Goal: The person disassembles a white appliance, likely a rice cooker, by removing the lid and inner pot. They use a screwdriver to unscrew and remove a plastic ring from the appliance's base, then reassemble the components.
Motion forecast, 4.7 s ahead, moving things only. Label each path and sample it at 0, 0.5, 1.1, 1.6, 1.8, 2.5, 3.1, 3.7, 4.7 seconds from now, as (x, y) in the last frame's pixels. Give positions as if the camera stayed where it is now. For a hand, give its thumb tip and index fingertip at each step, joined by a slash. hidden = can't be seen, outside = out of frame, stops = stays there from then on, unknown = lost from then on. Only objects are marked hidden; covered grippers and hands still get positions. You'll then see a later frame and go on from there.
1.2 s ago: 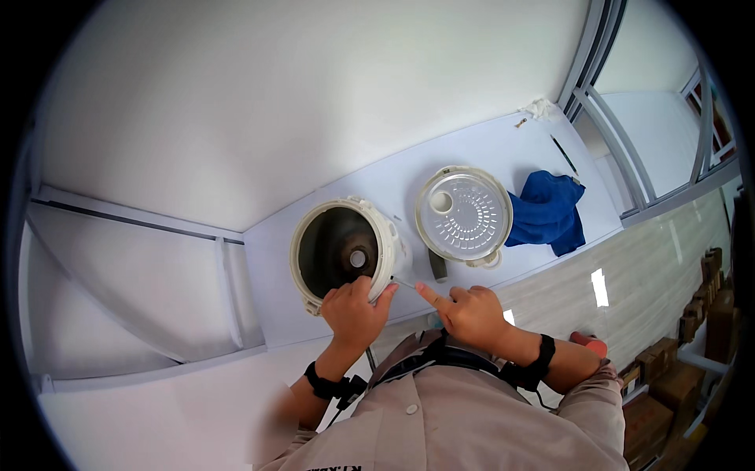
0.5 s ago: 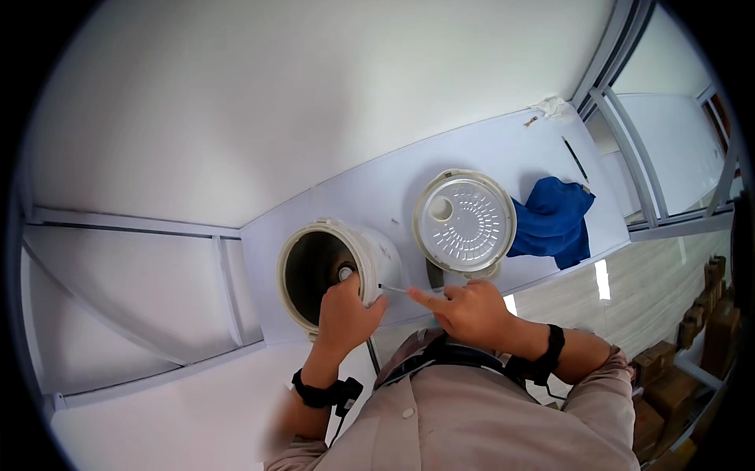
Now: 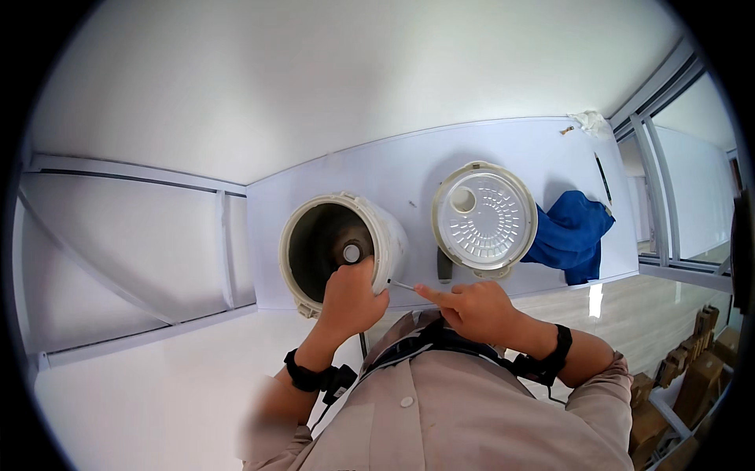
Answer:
screwdriver: (418, 290) (416, 290) (410, 284) (405, 283) (403, 280) (401, 282) (403, 280) (419, 277) (454, 262)
left hand: (383, 290)/(376, 273) (381, 288)/(374, 273) (379, 285)/(371, 273) (374, 285)/(368, 266) (373, 282)/(368, 263) (372, 282)/(364, 270) (375, 280)/(364, 269) (366, 298)/(355, 275) (360, 303)/(347, 290)
right hand: (442, 310)/(416, 286) (439, 309)/(414, 287) (433, 299)/(406, 281) (438, 303)/(405, 281) (432, 302)/(402, 279) (428, 295)/(399, 280) (433, 297)/(403, 273) (432, 286)/(429, 279) (460, 278)/(455, 273)

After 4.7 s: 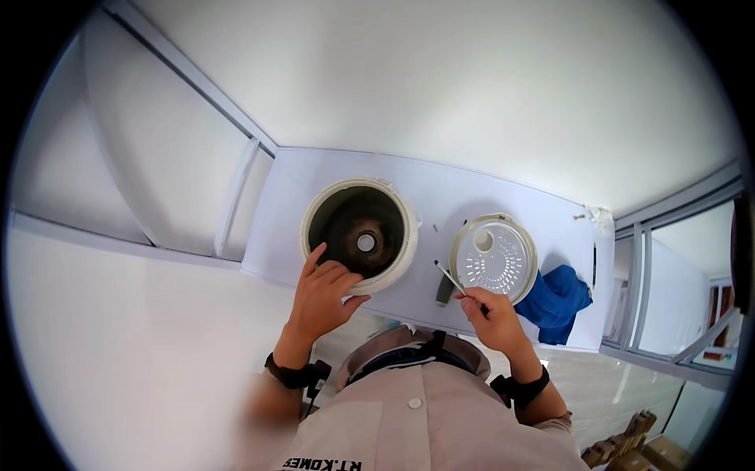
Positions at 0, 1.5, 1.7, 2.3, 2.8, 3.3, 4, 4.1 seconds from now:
white rice cooker body: (360, 237) (372, 219) (379, 217) (389, 215) (393, 213) (395, 214) stops
screwdriver: (461, 288) (442, 293) (445, 287) (437, 274) (449, 222) (427, 203) (421, 224) (424, 224)
left hand: (364, 297)/(359, 280) (386, 284)/(385, 238) (387, 280)/(395, 228) (393, 266)/(405, 221) (393, 262)/(405, 210) (389, 272)/(383, 201) (387, 284)/(371, 252) (388, 283)/(372, 252)
right hand: (463, 303)/(458, 298) (445, 312)/(443, 300) (447, 308)/(445, 292) (446, 303)/(435, 265) (423, 250)/(434, 206) (417, 234)/(426, 224) (421, 251)/(418, 236) (422, 252)/(420, 237)

